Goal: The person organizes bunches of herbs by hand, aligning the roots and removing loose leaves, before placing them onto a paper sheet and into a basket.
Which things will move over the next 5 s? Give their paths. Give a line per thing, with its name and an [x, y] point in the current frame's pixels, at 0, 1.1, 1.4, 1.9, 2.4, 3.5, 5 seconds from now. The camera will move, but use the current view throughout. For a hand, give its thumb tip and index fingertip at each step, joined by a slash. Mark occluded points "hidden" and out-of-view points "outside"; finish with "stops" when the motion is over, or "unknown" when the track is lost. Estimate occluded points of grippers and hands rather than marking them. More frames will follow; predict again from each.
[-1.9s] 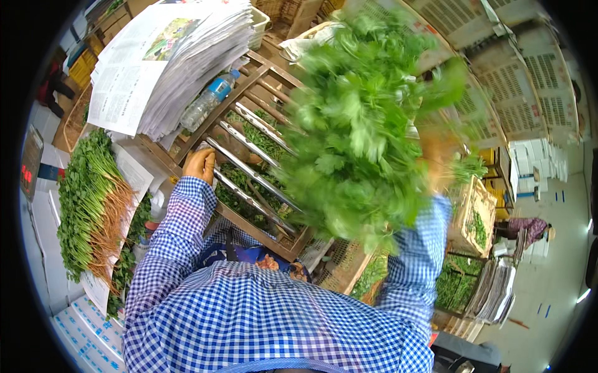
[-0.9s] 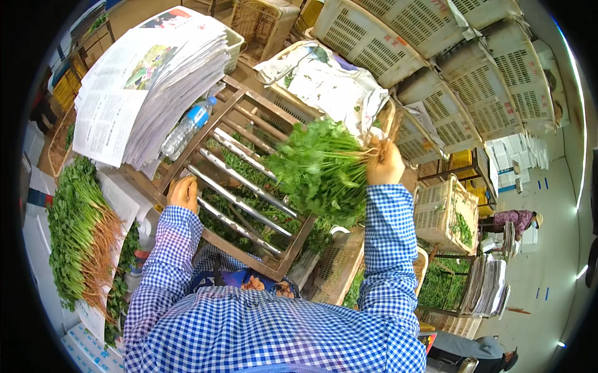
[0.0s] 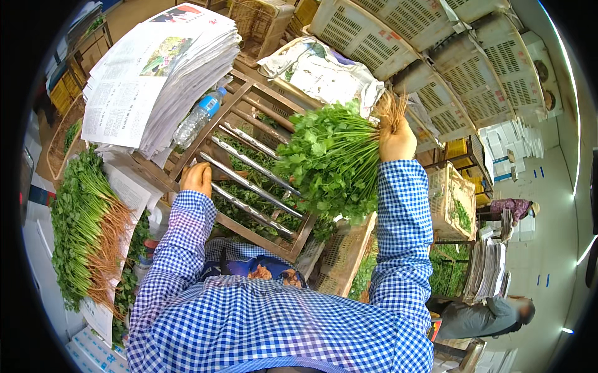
bunch of cilantro with roots: [338, 157] [264, 191] [269, 195] [264, 188] [264, 187] [275, 194] [259, 184]
left hand: [207, 168]/[205, 165] [251, 195]/[255, 154] [231, 186]/[254, 163] [240, 155]/[230, 128] [256, 192]/[252, 151] [252, 192]/[254, 163] [259, 168]/[244, 143]
right hand: [382, 118]/[388, 115] [285, 149]/[294, 148] [313, 158]/[330, 149] [324, 198]/[331, 192] [277, 150]/[279, 147] [319, 187]/[331, 184] [264, 187]/[267, 164]

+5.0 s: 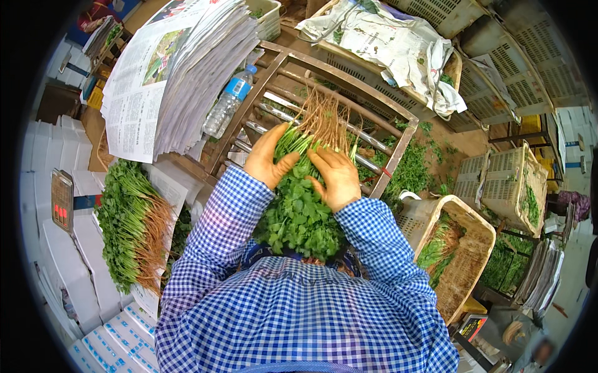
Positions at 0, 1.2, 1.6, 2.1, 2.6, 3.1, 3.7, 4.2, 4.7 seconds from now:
bunch of cilantro with roots: [304, 173] [309, 181] [320, 186] [309, 169] [312, 152] [318, 158] [313, 160] [319, 157] [321, 161]
left hand: [301, 156]/[284, 124] [307, 178]/[290, 141] [310, 191]/[314, 168] [285, 217]/[282, 188] [261, 161]/[271, 163] [274, 155]/[268, 145] [259, 166]/[237, 147] [346, 164]/[353, 149] [345, 162]/[350, 147]
right hand: [311, 173]/[315, 146] [299, 115]/[298, 109] [325, 128]/[323, 123] [334, 106]/[342, 95] [296, 229]/[284, 215] [357, 200]/[366, 190] [366, 203]/[377, 190] [352, 220]/[353, 213] [390, 237]/[394, 228]

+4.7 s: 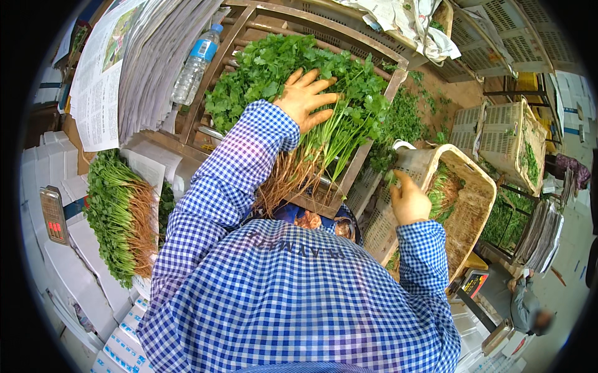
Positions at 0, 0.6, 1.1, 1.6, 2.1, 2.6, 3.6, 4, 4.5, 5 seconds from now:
bunch of cilantro with roots: [304, 114] [293, 106] [290, 102] [292, 106] [283, 118] [294, 114] [305, 107] [306, 108] [307, 95] [299, 82]
left hand: [329, 111]/[334, 95] [351, 140]/[366, 127] [353, 124]/[359, 120] [352, 120]/[359, 115] [203, 129]/[200, 126] [261, 107]/[242, 106] [301, 122]/[251, 92] [299, 119]/[253, 92] [301, 110]/[257, 86] [305, 104]/[266, 83]
right hand: [386, 191]/[390, 180] [324, 180]/[328, 178] [312, 153]/[322, 135] [376, 199]/[378, 192] [371, 157]/[374, 150] [349, 133]/[360, 124] [281, 180]/[290, 162] [290, 221]/[291, 217] [319, 118]/[359, 97] [302, 91]/[347, 89]

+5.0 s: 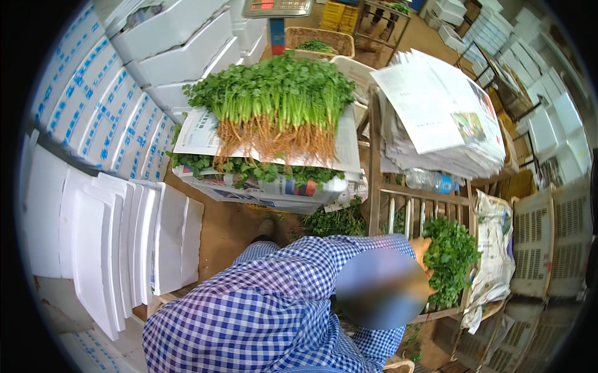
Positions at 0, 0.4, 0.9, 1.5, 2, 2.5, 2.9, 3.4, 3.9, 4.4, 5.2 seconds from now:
bunch of cilantro with roots: [437, 263] [388, 189] [184, 121] [217, 100] [217, 103] [209, 100] [212, 103] [215, 106] [220, 100] [227, 102] [217, 108]
left hand: [426, 273]/[425, 238] [363, 222]/[371, 198] [200, 129]/[182, 143] [219, 116]/[205, 108] [225, 122]/[216, 116] [232, 113]/[219, 113] [228, 119]/[209, 116] [208, 97]/[201, 85] [239, 105]/[230, 89] stops
right hand: [432, 267]/[435, 289] [368, 239]/[389, 237] [196, 116]/[220, 97] [221, 109]/[248, 97] [225, 118]/[247, 95] [231, 88]/[238, 68] [238, 101]/[247, 88] [226, 102]/[236, 96] [286, 68]/[301, 59] [300, 97]/[313, 98] [262, 105]/[273, 89]

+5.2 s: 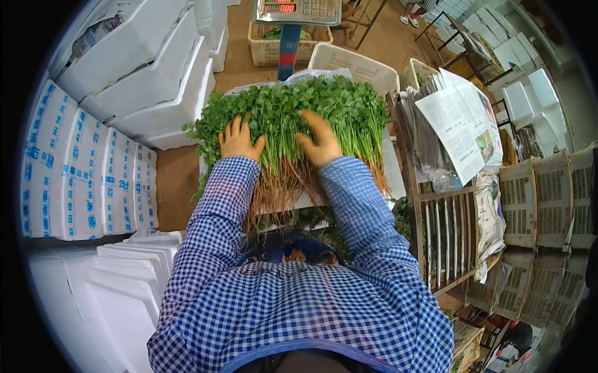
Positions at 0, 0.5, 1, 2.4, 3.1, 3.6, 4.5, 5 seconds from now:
left hand: [262, 137]/[244, 118] [234, 138]/[219, 114] [266, 149]/[274, 128] [289, 150]/[295, 135] [291, 155]/[292, 134] [303, 160]/[306, 133] [313, 153]/[310, 128] [344, 201]/[348, 176]
right hand: [303, 139]/[308, 116] [371, 224]/[374, 211] [328, 179]/[325, 167] [320, 214]/[324, 199] [330, 153]/[342, 155] [325, 152]/[334, 153] [470, 130]/[484, 122] [468, 133]/[467, 134]

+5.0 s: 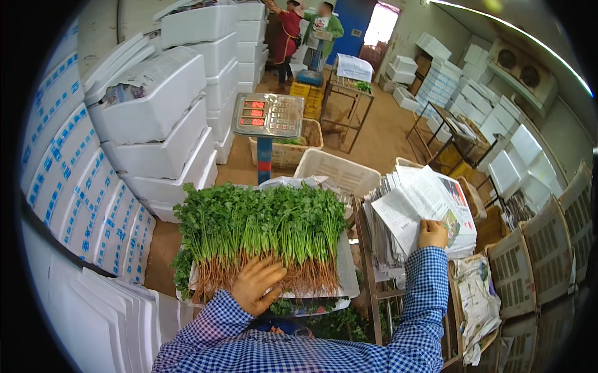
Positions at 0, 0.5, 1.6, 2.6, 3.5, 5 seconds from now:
newspaper sheet with colorful print: [419, 207] [288, 265] [307, 269] [286, 259] [266, 248] [339, 288]
left hand: [280, 289]/[284, 269] [256, 275]/[270, 254] [307, 318]/[304, 303] [188, 222]/[194, 221] [238, 239]/[241, 209] [353, 280]/[369, 267]
right hand: [426, 222]/[427, 223] [323, 289]/[318, 282] [328, 288]/[323, 284] [425, 217]/[422, 218] [311, 233]/[325, 210] outside

